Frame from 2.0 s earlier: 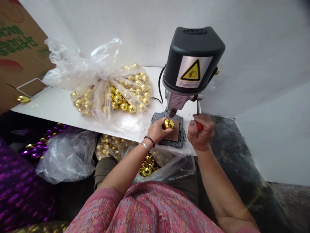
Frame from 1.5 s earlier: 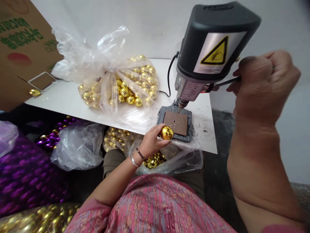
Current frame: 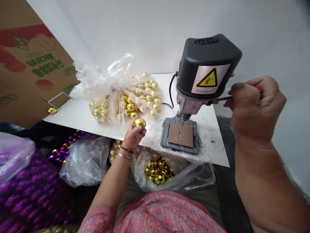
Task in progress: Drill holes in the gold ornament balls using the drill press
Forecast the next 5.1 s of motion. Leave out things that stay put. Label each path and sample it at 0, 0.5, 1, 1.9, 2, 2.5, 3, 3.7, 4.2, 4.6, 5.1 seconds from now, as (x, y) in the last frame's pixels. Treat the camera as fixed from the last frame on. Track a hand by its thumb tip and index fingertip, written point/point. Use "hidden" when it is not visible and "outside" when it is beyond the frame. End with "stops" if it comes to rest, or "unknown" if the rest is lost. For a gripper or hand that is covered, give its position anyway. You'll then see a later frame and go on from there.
drill press lever with red knob: (227, 98) (238, 95) (246, 92) (237, 114) (233, 119) (222, 126) (236, 117) (228, 99) (227, 99) (229, 97) (229, 92)
gold ornament ball: (140, 124) (173, 127) (178, 128) (181, 129) (181, 129) (181, 129) (180, 129) hidden hidden hidden hidden
gold ornament ball: hidden hidden hidden hidden hidden hidden hidden hidden (145, 118) (170, 131) (177, 129)
left hand: (144, 127)/(140, 116) (176, 129)/(172, 121) (181, 133)/(178, 124) (183, 136)/(182, 124) (183, 136)/(182, 124) (183, 136)/(182, 125) (184, 135)/(181, 125) (147, 117)/(146, 114) (150, 120)/(145, 115) (173, 134)/(167, 128) (180, 134)/(177, 125)
right hand: (233, 85)/(235, 91) (234, 81)/(237, 91) (238, 79)/(240, 93) (226, 110)/(227, 112) (223, 115)/(223, 116) (213, 126)/(214, 122) (226, 113)/(224, 112) (234, 85)/(235, 93) (235, 88)/(235, 94) (240, 80)/(240, 90) (243, 64)/(233, 80)

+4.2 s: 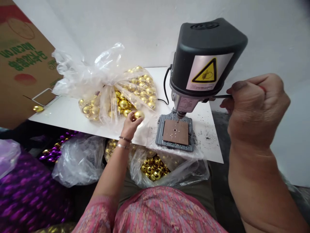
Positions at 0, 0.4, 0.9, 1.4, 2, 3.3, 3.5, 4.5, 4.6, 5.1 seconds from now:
drill press lever with red knob: (226, 96) (228, 94) (228, 88) (230, 89) (226, 123) (225, 98) (226, 97) (227, 98) (227, 98) (227, 90)
gold ornament ball: (139, 116) (165, 129) (173, 127) (176, 126) (176, 127) (169, 132) (166, 143) hidden hidden hidden
gold ornament ball: hidden hidden hidden hidden hidden hidden hidden (147, 113) (146, 115) (153, 136)
left hand: (144, 118)/(139, 113) (168, 133)/(162, 126) (176, 132)/(172, 123) (179, 133)/(177, 124) (180, 133)/(178, 123) (175, 137)/(171, 132) (169, 150)/(166, 135) (150, 115)/(147, 115) (149, 117)/(145, 115) (148, 132)/(155, 132)
right hand: (235, 84)/(234, 91) (241, 74)/(240, 86) (247, 55)/(234, 74) (247, 58)/(241, 77) (216, 119)/(216, 117) (238, 83)/(235, 94) (242, 82)/(239, 95) (238, 86)/(234, 94) (238, 86)/(234, 94) (247, 63)/(237, 78)

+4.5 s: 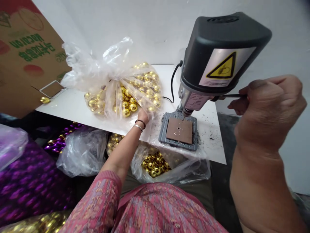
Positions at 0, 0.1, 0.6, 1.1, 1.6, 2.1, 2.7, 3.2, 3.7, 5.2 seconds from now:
drill press lever with red knob: (238, 96) (238, 96) (239, 87) (238, 84) (237, 80) (237, 81) (241, 80) (255, 102) (234, 121) (239, 86)
gold ornament ball: (151, 109) (150, 111) (156, 132) (169, 129) (175, 124) (179, 124) (179, 125) (180, 124) (181, 125) (169, 150)
left hand: (154, 112)/(151, 111) (152, 114)/(149, 111) (153, 128)/(159, 128) (169, 128)/(167, 121) (178, 130)/(175, 120) (181, 131)/(180, 119) (183, 130)/(179, 118) (183, 130)/(180, 119) (183, 130)/(180, 119) (170, 157)/(172, 140)
right hand: (252, 83)/(246, 91) (252, 83)/(246, 91) (264, 60)/(252, 75) unknown

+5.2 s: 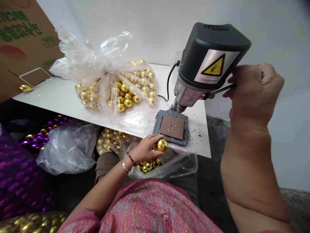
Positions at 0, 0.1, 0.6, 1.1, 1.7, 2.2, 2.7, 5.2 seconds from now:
drill press lever with red knob: (226, 88) (226, 89) (229, 88) (228, 90) (226, 91) (229, 90) (245, 90) (224, 95)
gold ornament ball: (162, 145) (155, 148) hidden hidden hidden hidden hidden hidden
gold ornament ball: hidden hidden (120, 100) (151, 122) (167, 121) (170, 121) (173, 122) hidden
left hand: (163, 152)/(166, 136) (157, 151)/(158, 136) (128, 105)/(125, 104) (147, 120)/(151, 115) (172, 124)/(163, 117) (175, 125)/(169, 117) (175, 128)/(173, 116) (132, 109)/(127, 104)
right hand: (239, 69)/(238, 81) (240, 70)/(237, 81) (240, 70)/(237, 81) (241, 73)/(238, 82) (241, 70)/(241, 82) (242, 68)/(247, 82) (237, 78)/(239, 88) (233, 86)/(231, 92)

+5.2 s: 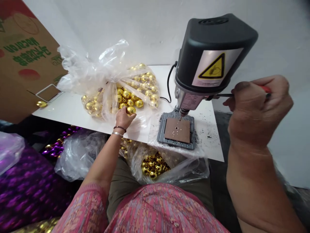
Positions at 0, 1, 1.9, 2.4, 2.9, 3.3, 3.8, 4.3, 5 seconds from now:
drill press lever with red knob: (230, 95) (251, 90) (226, 115) (217, 124) (232, 89) (231, 89) (234, 89) (231, 91) (229, 80)
gold ornament ball: (131, 111) (174, 123) (178, 124) (178, 124) (176, 128) hidden hidden hidden hidden
gold ornament ball: hidden hidden hidden hidden hidden (138, 103) (139, 102) (146, 129) (173, 123)
left hand: (134, 114)/(130, 110) (179, 125)/(175, 122) (180, 131)/(176, 118) (181, 131)/(177, 118) (179, 134)/(176, 122) (143, 121)/(143, 117) (141, 107)/(141, 100) (149, 135)/(143, 121) (176, 127)/(170, 119)
right hand: (239, 85)/(239, 90) (240, 77)/(251, 91) unknown

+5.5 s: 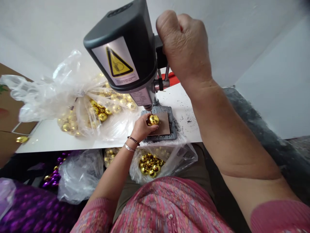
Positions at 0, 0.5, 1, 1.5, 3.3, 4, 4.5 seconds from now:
drill press lever with red knob: (168, 70) (178, 62) (178, 107) (175, 114) (179, 83) (178, 78) (179, 76)
gold ornament ball: hidden hidden hidden hidden (115, 135) (148, 121) (155, 121)
left hand: (156, 126)/(153, 115) (160, 126)/(156, 114) (160, 127)/(157, 114) (159, 127)/(157, 116) (111, 139)/(115, 130) (153, 124)/(149, 118) (158, 126)/(154, 114)
right hand: (163, 2)/(173, 41) (159, 48)/(180, 65) (170, 109)/(168, 108) (168, 115)/(168, 113) (169, 78)/(176, 84) (165, 71)/(172, 83) (159, 69)/(173, 82)

